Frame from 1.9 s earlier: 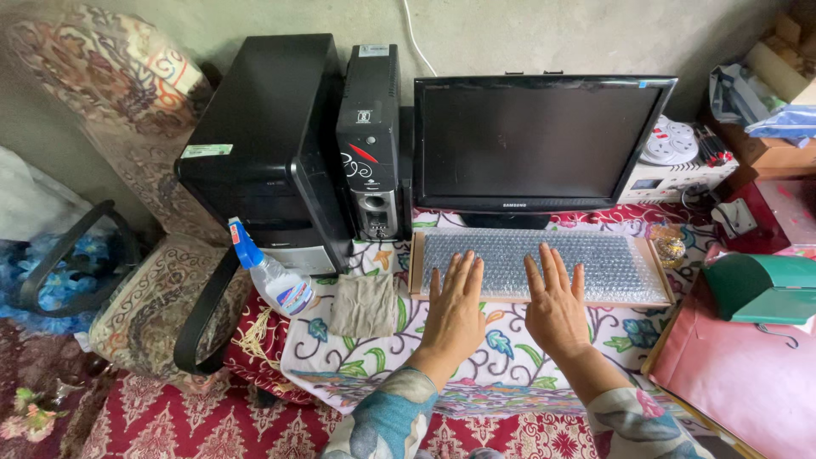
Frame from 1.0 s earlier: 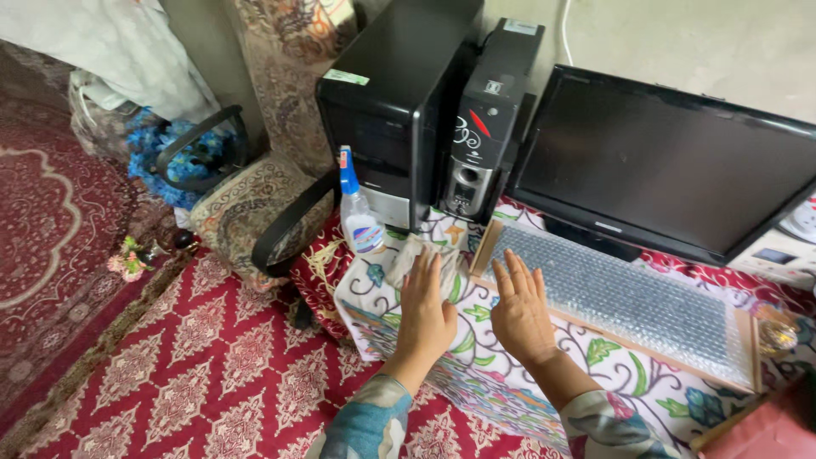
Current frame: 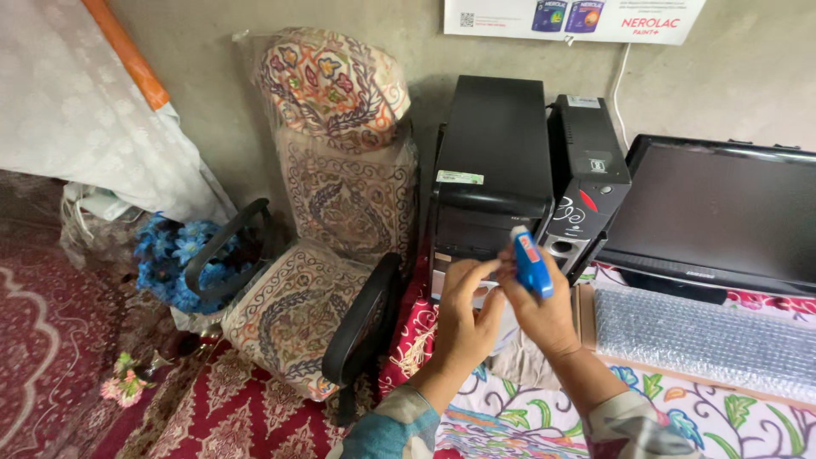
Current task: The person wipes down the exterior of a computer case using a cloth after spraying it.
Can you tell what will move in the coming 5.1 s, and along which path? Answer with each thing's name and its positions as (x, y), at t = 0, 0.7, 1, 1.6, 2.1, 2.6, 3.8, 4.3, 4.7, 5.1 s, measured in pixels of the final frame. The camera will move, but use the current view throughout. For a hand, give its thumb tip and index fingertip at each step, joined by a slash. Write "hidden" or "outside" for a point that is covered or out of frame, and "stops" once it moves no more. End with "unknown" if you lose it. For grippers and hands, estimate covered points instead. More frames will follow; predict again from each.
clear spray bottle with blue nozzle: (530, 286) (621, 271) (653, 289) (572, 326) (616, 347) (700, 390) outside outside outside outside
left hand: (498, 290)/(497, 263) (561, 284)/(570, 253) (599, 291)/(611, 263) (555, 314)/(549, 283) (554, 341)/(556, 309) (658, 390)/(668, 355) outside outside outside (686, 404)/(686, 368)
right hand: (504, 276)/(512, 253) (623, 203)/(619, 207) (666, 217)/(663, 219) (558, 305)/(570, 300) (614, 305)/(618, 302) (699, 348)/(709, 343) outside outside outside (743, 434)/(793, 426)

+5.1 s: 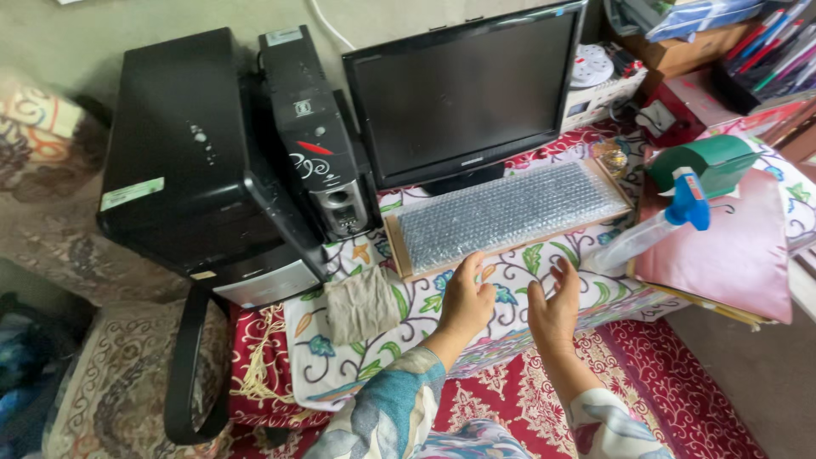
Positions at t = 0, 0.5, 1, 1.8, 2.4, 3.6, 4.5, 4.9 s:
grey-beige cleaning cloth: (362, 305) (350, 299) (348, 305) (174, 119) (138, 123) (132, 81) (108, 83) (161, 43)
left hand: (488, 284)/(480, 253) (362, 324)/(350, 302) (341, 306)/(325, 297) (109, 182)/(102, 154) (84, 143)/(115, 134) (93, 126)/(126, 122) (159, 123)/(144, 108) (164, 122)/(133, 108)
right hand: (534, 284)/(562, 258) (388, 313)/(402, 295) (364, 301)/(359, 300) (219, 141)/(187, 106) (185, 141)/(156, 131) (192, 103)/(154, 98) (160, 112)/(124, 111) (188, 47)/(161, 37)

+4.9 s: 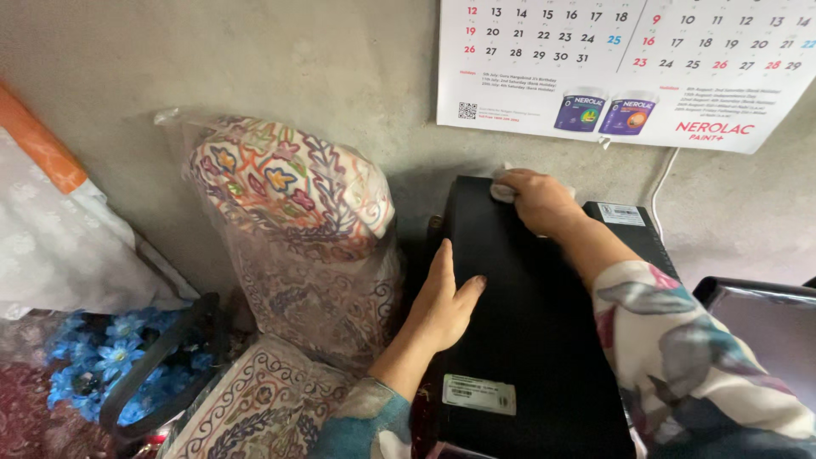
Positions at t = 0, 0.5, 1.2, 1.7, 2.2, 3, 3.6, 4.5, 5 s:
grey-beige cleaning cloth: (505, 187) (517, 196) (531, 202) (509, 269) (495, 314) (540, 357) (537, 364) (525, 313) (525, 187)
left hand: (481, 278)/(444, 238) (477, 273)/(441, 237) (479, 276)/(443, 239) (468, 258)/(440, 240) (462, 261)/(443, 245) (488, 360)/(451, 307) (478, 361)/(446, 312) (479, 362)/(443, 307) (474, 352)/(432, 293)
right hand: (521, 193)/(496, 172) (533, 214)/(500, 194) (549, 222)/(518, 201) (549, 300)/(506, 281) (517, 342)/(474, 316) (576, 398)/(533, 356) (579, 411)/(534, 363) (563, 345)/(521, 313) (543, 192)/(518, 175)

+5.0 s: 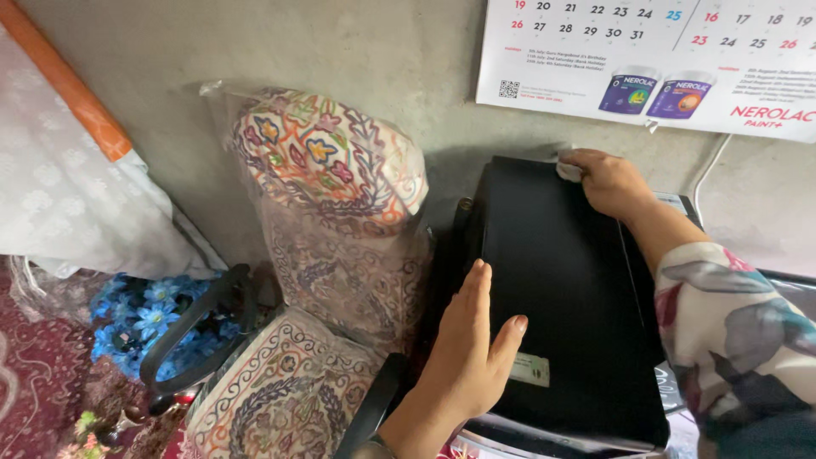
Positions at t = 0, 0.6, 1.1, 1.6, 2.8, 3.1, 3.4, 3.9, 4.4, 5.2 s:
grey-beige cleaning cloth: (570, 167) (497, 265) (589, 389) (565, 430) (574, 450) (601, 446) outside (478, 432) outside outside
left hand: (522, 324)/(480, 265) (502, 316)/(451, 265) (473, 329)/(466, 290) (448, 350)/(452, 305) (478, 401)/(484, 354) (481, 406)/(485, 356) (468, 409)/(474, 356) (429, 433)/(449, 374) (414, 440)/(441, 391) (411, 452)/(434, 397)
right hand: (589, 173)/(562, 154) (517, 289)/(474, 268) (629, 423)/(564, 404) outside/(546, 435) outside/(583, 446) outside/(590, 440) outside outside/(462, 452) outside/(527, 452) outside

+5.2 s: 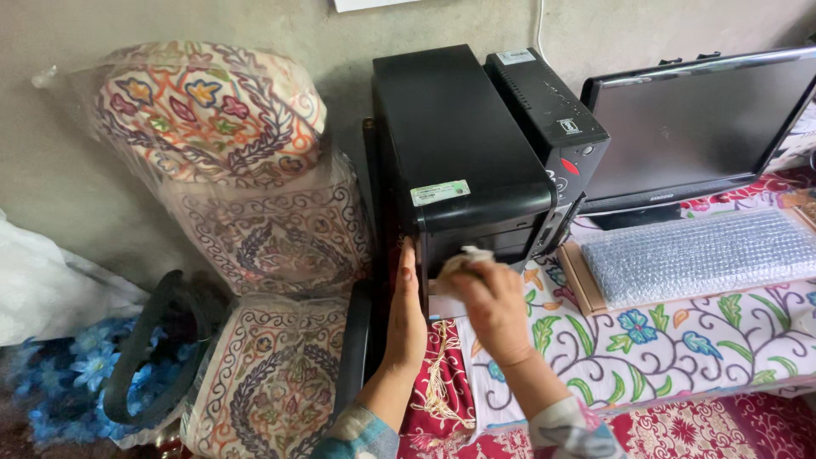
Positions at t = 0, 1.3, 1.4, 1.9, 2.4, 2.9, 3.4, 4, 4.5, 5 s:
grey-beige cleaning cloth: (464, 269) (530, 250) (544, 233) (523, 287) (516, 300) (514, 261) (435, 294) (433, 311) (450, 291) (448, 255)
left hand: (403, 269)/(407, 238) (411, 273)/(414, 241) (416, 275)/(416, 242) (442, 295)/(428, 267) (448, 299)/(431, 270) (441, 300)/(428, 270) (407, 321)/(394, 295) (407, 325)/(398, 303) (424, 324)/(412, 304) (397, 319)/(388, 294)
right hand: (466, 288)/(457, 273) (521, 255)/(534, 235) (542, 242)/(554, 225) (531, 290)/(537, 268) (512, 308)/(520, 272) (521, 286)/(520, 253) (451, 325)/(431, 305) (439, 337)/(424, 319) (467, 310)/(449, 290) (445, 292)/(421, 274)

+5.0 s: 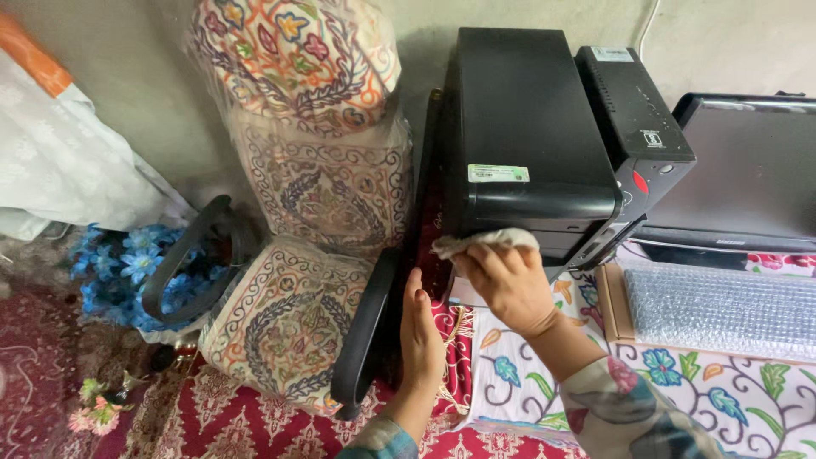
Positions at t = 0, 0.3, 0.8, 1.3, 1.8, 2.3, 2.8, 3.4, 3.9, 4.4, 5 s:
grey-beige cleaning cloth: (486, 244) (474, 248) (450, 298) (498, 241) (489, 244) (490, 246) (488, 265) (507, 275) (522, 273) (540, 276) (551, 273)
left hand: (419, 294)/(416, 269) (407, 285)/(409, 261) (395, 290)/(403, 269) (414, 279)/(411, 249) (425, 281)/(422, 250) (425, 285)/(425, 254) (421, 291)/(424, 259) (418, 293)/(422, 261) (424, 294)/(430, 265) (423, 288)/(429, 258) (443, 282)/(445, 252)
right hand: (474, 279)/(453, 255) (450, 272)/(437, 241) (443, 329)/(438, 308) (508, 255)/(496, 232) (490, 265)/(478, 233) (469, 267)/(464, 236) (472, 288)/(460, 265) (492, 284)/(486, 269) (525, 294)/(515, 275) (540, 290)/(529, 275) (555, 289)/(544, 275)

